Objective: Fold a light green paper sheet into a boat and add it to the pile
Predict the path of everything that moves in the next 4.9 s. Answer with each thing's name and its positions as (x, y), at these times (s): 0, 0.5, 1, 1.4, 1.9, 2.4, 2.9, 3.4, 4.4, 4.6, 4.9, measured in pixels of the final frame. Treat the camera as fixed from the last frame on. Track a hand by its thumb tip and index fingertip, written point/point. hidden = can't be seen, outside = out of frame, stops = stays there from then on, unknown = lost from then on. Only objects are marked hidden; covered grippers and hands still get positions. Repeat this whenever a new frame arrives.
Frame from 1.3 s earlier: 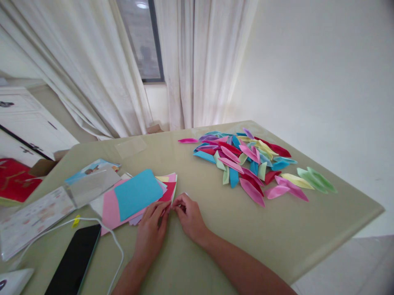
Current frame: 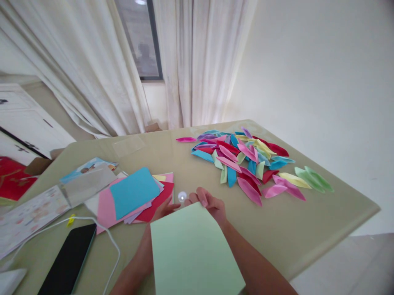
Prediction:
light green paper sheet: (192, 250) (184, 216) (166, 194) (171, 201) (173, 205) (172, 206) (172, 205) (171, 204) (172, 203) (173, 204) (166, 200)
right hand: (204, 203)/(206, 203) (200, 189)/(198, 193) (185, 202)/(181, 196) (188, 192)/(191, 199) (191, 191)/(195, 187) (191, 190)/(195, 184) (191, 190)/(194, 184) (190, 190)/(193, 184) (190, 190)/(194, 187) (190, 189)/(194, 187) (191, 216)/(181, 187)

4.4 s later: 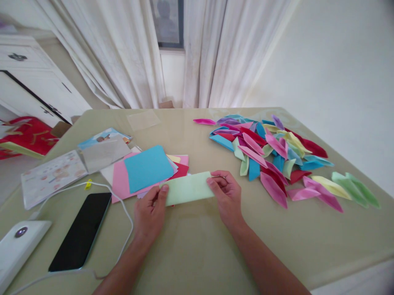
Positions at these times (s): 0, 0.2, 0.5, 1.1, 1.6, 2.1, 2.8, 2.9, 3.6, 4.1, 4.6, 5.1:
light green paper sheet: (187, 188) (188, 189) (180, 183) (192, 194) (195, 193) (186, 185) (194, 185) (194, 185) (201, 178) (197, 179) (193, 182) (192, 175)
left hand: (166, 187)/(162, 204) (167, 188)/(163, 206) (165, 187)/(165, 202) (172, 194)/(170, 212) (173, 191)/(173, 205) (175, 196)/(179, 209) (184, 198)/(183, 222) (183, 198)/(182, 222) (172, 188)/(174, 198) (172, 188)/(175, 198) (175, 189)/(177, 183) (180, 188)/(180, 183)
right hand: (209, 178)/(212, 175) (209, 178)/(212, 176) (213, 209)/(199, 173) (225, 179)/(200, 181) (202, 189)/(196, 194) (208, 183)/(202, 205) (215, 180)/(217, 204) (219, 178)/(220, 201) (222, 174)/(222, 196) (219, 176)/(220, 197) (214, 178)/(215, 200) (208, 179)/(208, 168)

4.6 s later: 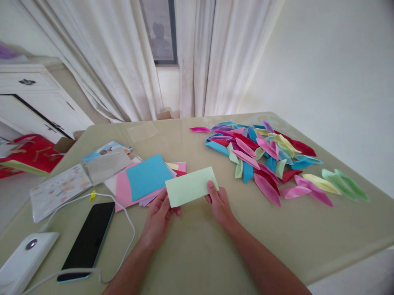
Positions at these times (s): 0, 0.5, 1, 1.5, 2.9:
left hand: (174, 194)/(176, 188) (178, 193)/(179, 189) (178, 197)/(174, 182) (178, 202)/(178, 188) (181, 204)/(184, 196)
right hand: (209, 181)/(212, 202) (204, 183)/(204, 172) (208, 189)/(202, 186) (209, 192)/(206, 185) (207, 192)/(206, 188)

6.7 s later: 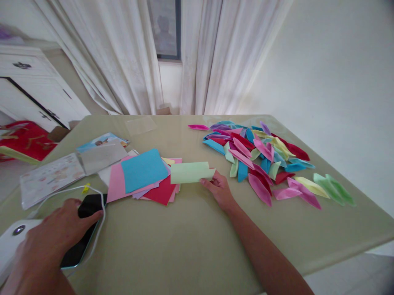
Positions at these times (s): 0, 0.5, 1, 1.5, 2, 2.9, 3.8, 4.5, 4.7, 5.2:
light green paper sheet: (191, 172) (191, 172) (190, 174) (189, 176) (186, 186) (186, 179) (187, 181) (188, 185) stops
left hand: (97, 204)/(80, 209) (99, 204)/(79, 208) (103, 187)/(89, 182) (174, 193)/(175, 189) (173, 193)/(173, 190) (172, 191)/(164, 178) (175, 192)/(172, 186) (179, 196)/(178, 191) (180, 196)/(180, 189) (185, 200)/(182, 192)
right hand: (201, 180)/(200, 174) (200, 180)/(199, 174) (200, 181)/(199, 175) (200, 185)/(198, 182) (197, 196)/(196, 192) (198, 183)/(199, 186) (200, 179)/(210, 170) (200, 182)/(207, 174) (199, 183)/(206, 175) (189, 203)/(187, 185)

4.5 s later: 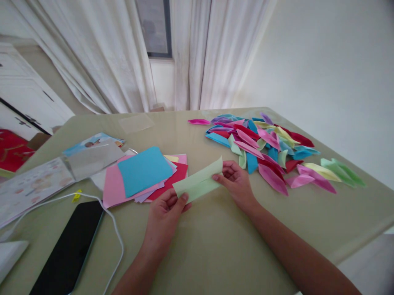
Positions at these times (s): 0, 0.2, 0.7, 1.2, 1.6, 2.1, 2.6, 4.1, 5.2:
light green paper sheet: (198, 181) (197, 180) (197, 180) (201, 182) (203, 182) (198, 190) (204, 184) (213, 211) (201, 185)
left hand: (191, 193)/(188, 189) (193, 194)/(189, 187) (199, 197)/(193, 189) (200, 196)/(195, 193) (201, 198)/(196, 191) (205, 203)/(205, 205) (203, 201)/(205, 197) (199, 210)/(201, 201) (188, 193)/(189, 190)
right hand: (212, 177)/(218, 167) (212, 177)/(217, 168) (207, 199)/(199, 181) (234, 163)/(216, 177) (214, 183)/(205, 188) (215, 185)/(205, 202) (222, 172)/(216, 192) (214, 211)/(202, 196) (213, 184)/(209, 179)

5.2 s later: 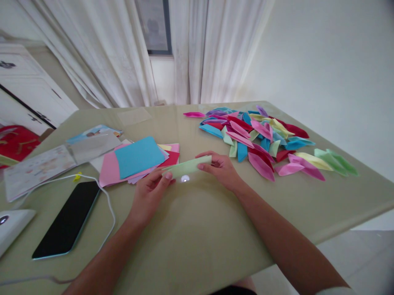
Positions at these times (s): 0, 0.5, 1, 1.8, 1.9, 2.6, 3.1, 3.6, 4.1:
left hand: (173, 173)/(176, 172) (170, 171)/(171, 166) (175, 175)/(172, 166) (173, 172)/(171, 169) (172, 171)/(171, 170) (175, 172)/(173, 173) (176, 170)/(175, 176) (180, 175)/(179, 176) (180, 175)/(179, 170)
right hand: (198, 166)/(195, 163) (197, 170)/(195, 171) (197, 167)/(198, 165) (196, 169)/(199, 158) (196, 170)/(198, 158) (195, 164)/(198, 166) (196, 160)/(200, 164) (198, 158)/(203, 163) (199, 157)/(204, 164)

